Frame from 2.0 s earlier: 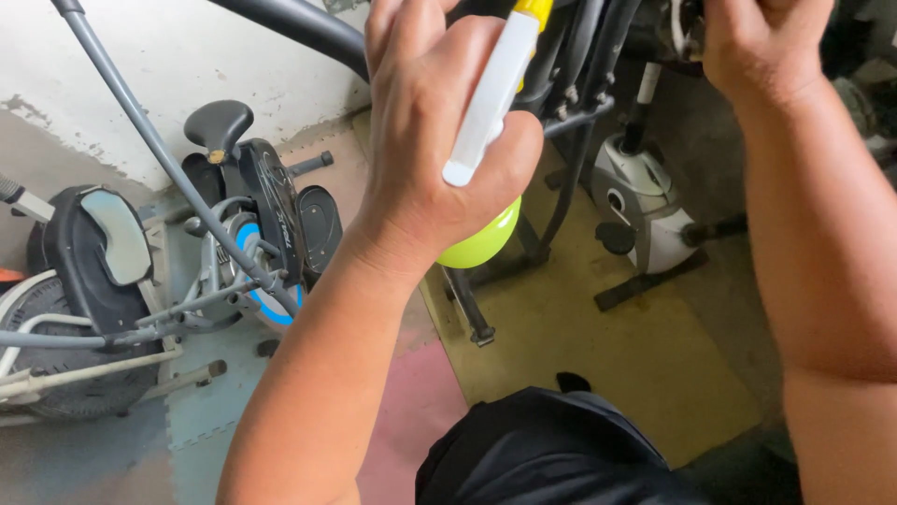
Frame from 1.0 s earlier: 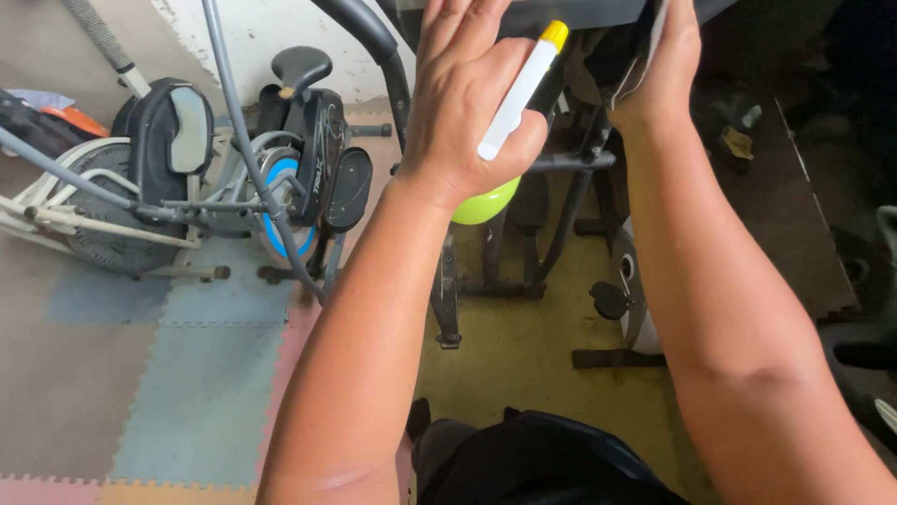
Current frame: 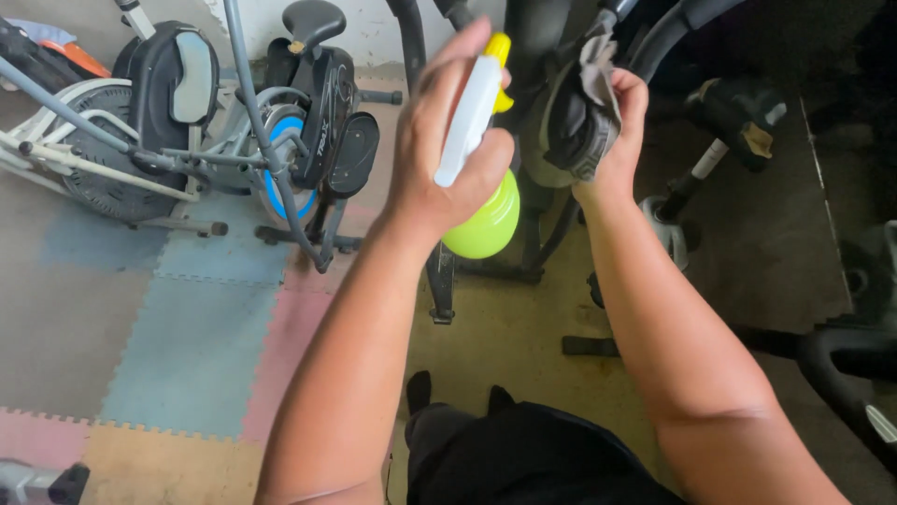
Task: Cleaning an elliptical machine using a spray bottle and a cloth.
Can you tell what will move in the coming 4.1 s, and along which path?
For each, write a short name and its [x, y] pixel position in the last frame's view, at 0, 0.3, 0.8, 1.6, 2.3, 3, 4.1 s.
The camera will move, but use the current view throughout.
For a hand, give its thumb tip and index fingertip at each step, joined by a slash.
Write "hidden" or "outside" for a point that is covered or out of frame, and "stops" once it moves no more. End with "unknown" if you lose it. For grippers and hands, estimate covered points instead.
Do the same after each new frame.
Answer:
green spray bottle with white and yellow nozzle: [474, 171] [472, 192] [470, 183] [490, 149] [468, 187] [471, 178] [461, 164]
gray cleaning cloth: [580, 115] [553, 34] [542, 42] [572, 74] [539, 56] [538, 58] [533, 62]
left hand: [494, 128]/[497, 69] [490, 153]/[493, 110] [489, 145]/[494, 110] [523, 86]/[520, 71] [498, 139]/[496, 115] [489, 137]/[490, 103] [485, 140]/[480, 126]
right hand: [582, 83]/[600, 64] [556, 37]/[592, 26] [546, 61]/[545, 30] [535, 107]/[530, 88] [553, 68]/[531, 40] [532, 86]/[526, 44] [544, 90]/[515, 54]

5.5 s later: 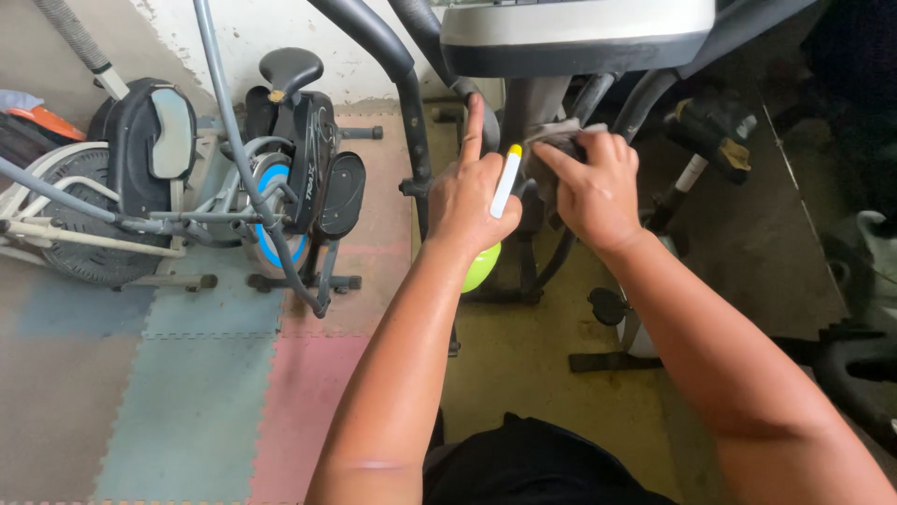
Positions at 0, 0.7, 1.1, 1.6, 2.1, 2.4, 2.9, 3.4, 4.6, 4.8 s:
green spray bottle with white and yellow nozzle: [488, 226] [497, 228] [498, 228] [491, 225] [486, 215] [488, 220] [480, 221] [481, 225] [458, 231] [457, 232]
gray cleaning cloth: [561, 140] [586, 126] [588, 121] [567, 123] [542, 125] [541, 120] [538, 130] [542, 128] [549, 99] [528, 112]
left hand: [503, 198]/[498, 185] [507, 197]/[505, 180] [509, 200]/[505, 183] [509, 187]/[502, 165] [507, 172]/[495, 152] [507, 175]/[497, 158] [498, 181]/[492, 160] [501, 181]/[492, 164] [475, 191]/[467, 168] [477, 193]/[469, 170]
right hand: [568, 169]/[539, 143] [593, 152]/[566, 128] [599, 155]/[577, 113] [572, 103]/[605, 74] [545, 118]/[563, 79] [537, 128]/[570, 87] [526, 148]/[575, 99] [550, 144]/[576, 89] [537, 157]/[525, 86] [522, 178]/[514, 104]

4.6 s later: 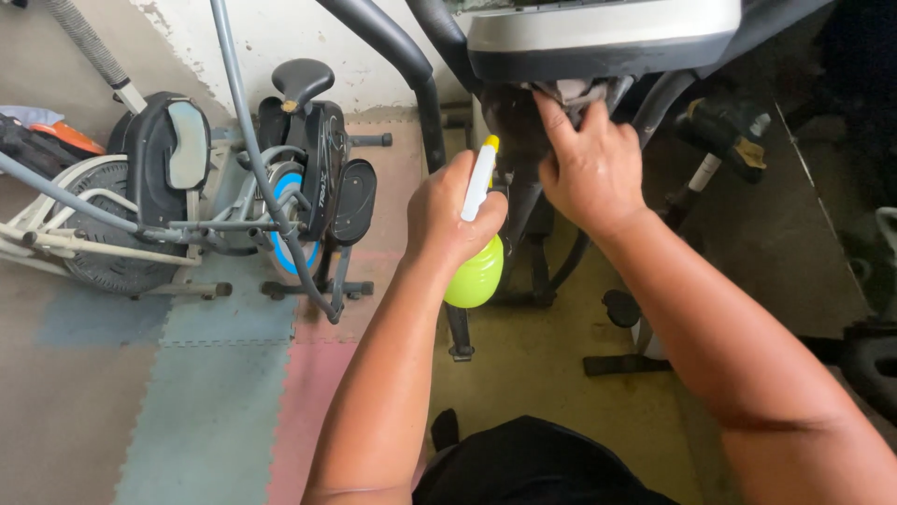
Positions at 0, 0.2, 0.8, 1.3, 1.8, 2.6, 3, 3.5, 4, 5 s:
green spray bottle with white and yellow nozzle: [475, 233] [474, 234] [476, 228] [507, 206] [477, 226] [475, 231] [483, 229] [448, 220] [434, 216] [507, 214]
gray cleaning cloth: [563, 101] [541, 114] [541, 134] [562, 156] [558, 99] [555, 155] [546, 115] [524, 123] [524, 129] [601, 113]
left hand: [491, 192]/[483, 170] [493, 194]/[485, 172] [496, 190]/[490, 166] [527, 158]/[517, 138] [499, 184]/[488, 168] [500, 194]/[489, 178] [509, 193]/[501, 174] [470, 184]/[465, 166] [456, 184]/[452, 165] [538, 187]/[539, 164]
right hand: [551, 158]/[539, 88] [536, 179]/[528, 107] [548, 193]/[536, 133] [547, 213]/[538, 168] [553, 130]/[534, 88] [546, 198]/[550, 153] [552, 147]/[549, 95] [521, 165]/[523, 114] [508, 165]/[528, 120] [592, 112]/[620, 99]

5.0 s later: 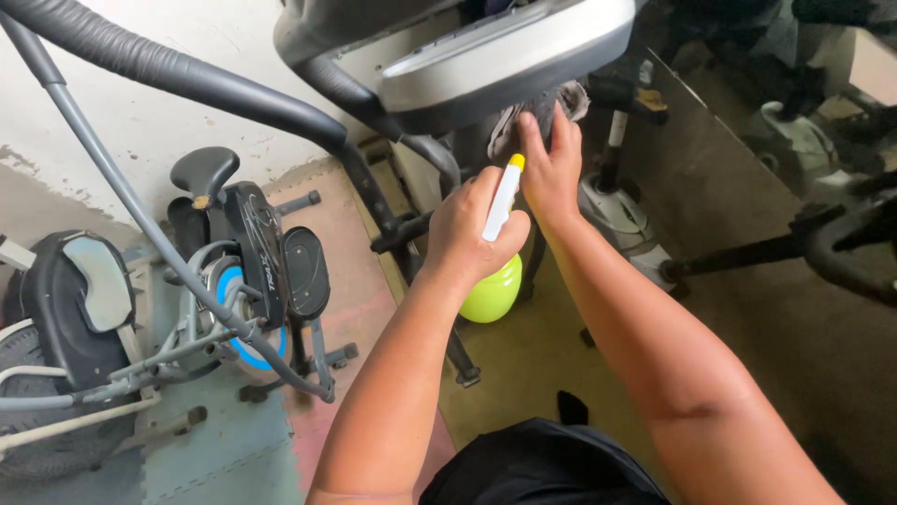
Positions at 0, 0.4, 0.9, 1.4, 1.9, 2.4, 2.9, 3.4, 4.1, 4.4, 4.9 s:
green spray bottle with white and yellow nozzle: [492, 248] [521, 225] [562, 209] [579, 212] [591, 203] [588, 196] [615, 187] [609, 168] [625, 120] [613, 134] [600, 167]
gray cleaning cloth: [535, 118] [541, 121] [590, 35] outside [519, 5] outside [650, 47] outside [596, 66] [598, 31] outside
left hand: [513, 211]/[504, 189] [540, 181]/[533, 154] [579, 161]/[561, 142] [590, 161]/[572, 146] [605, 154]/[589, 132] [603, 147]/[584, 130] [632, 140]/[616, 120] [633, 121]/[619, 101] [654, 49]/[636, 45] [636, 70]/[619, 64] [618, 112]/[604, 102]
right hand: [528, 120]/[548, 100] [540, 114]/[530, 122] [561, 39]/[552, 34] outside [522, 20]/[513, 24] [533, 5]/outside [619, 66]/[645, 37] outside [567, 79]/[557, 69] [588, 47]/[588, 25] outside

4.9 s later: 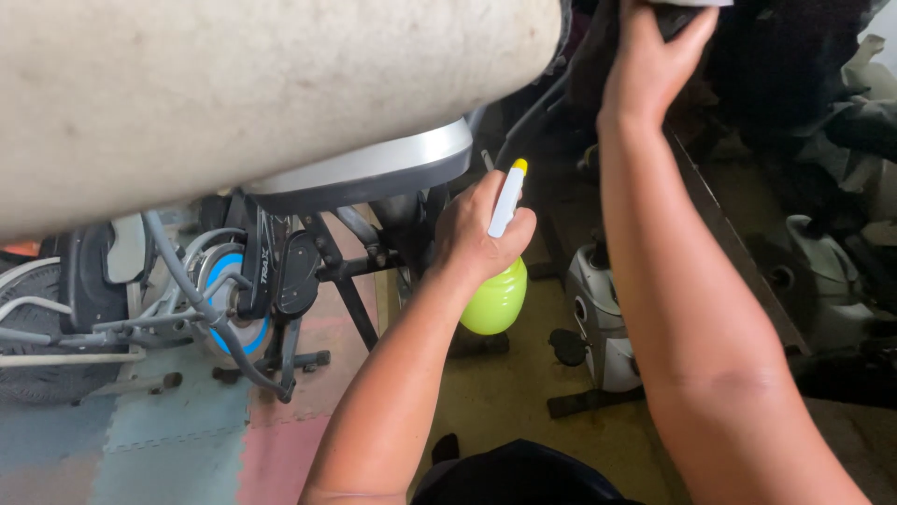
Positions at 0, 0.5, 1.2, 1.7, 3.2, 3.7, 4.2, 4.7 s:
green spray bottle with white and yellow nozzle: [496, 255] [475, 258] [468, 265] [496, 257] [467, 316] [475, 317] [474, 327] [492, 326]
gray cleaning cloth: [673, 11] [543, 148] [538, 148] [572, 56] [502, 167] [499, 171] [497, 187] [540, 229]
left hand: [519, 209]/[511, 197] [493, 214]/[485, 200] [486, 223]/[477, 208] [517, 214]/[509, 197] [480, 280]/[471, 271] [490, 279]/[478, 270] [488, 291]/[477, 283] [507, 294]/[494, 286]
right hand: [632, 7]/outside [538, 170]/[549, 130] [501, 192]/[482, 163] [584, 89]/[573, 86] [481, 174]/[479, 160] [480, 180]/[485, 171] [475, 211]/[480, 191] [522, 230]/[526, 221]

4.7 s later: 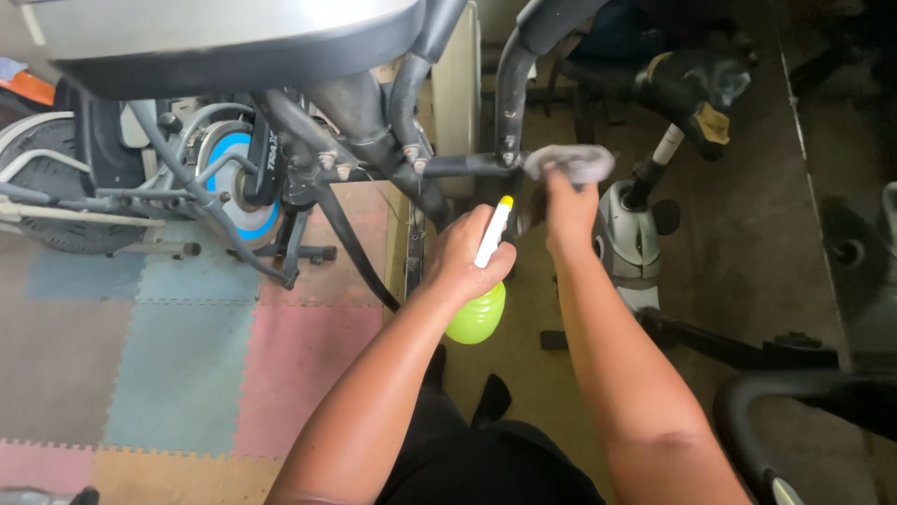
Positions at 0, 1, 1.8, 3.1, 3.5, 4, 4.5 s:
green spray bottle with white and yellow nozzle: [479, 278] [452, 286] [347, 301] [254, 271] [257, 266] [273, 278] [256, 246]
gray cleaning cloth: [566, 168] [541, 160] [444, 176] [280, 61] [364, 135] [376, 250] [357, 148]
left hand: [504, 245]/[491, 232] [471, 252]/[463, 237] [363, 264]/[357, 246] [276, 247]/[284, 214] [278, 241]/[283, 210] [293, 247]/[301, 225] [280, 226]/[293, 211]
right hand: [543, 165]/[552, 154] [561, 136]/[547, 136] [443, 178]/[437, 170] [310, 113]/[289, 61] [370, 179]/[364, 154] [383, 267]/[386, 239] [347, 181]/[347, 141]

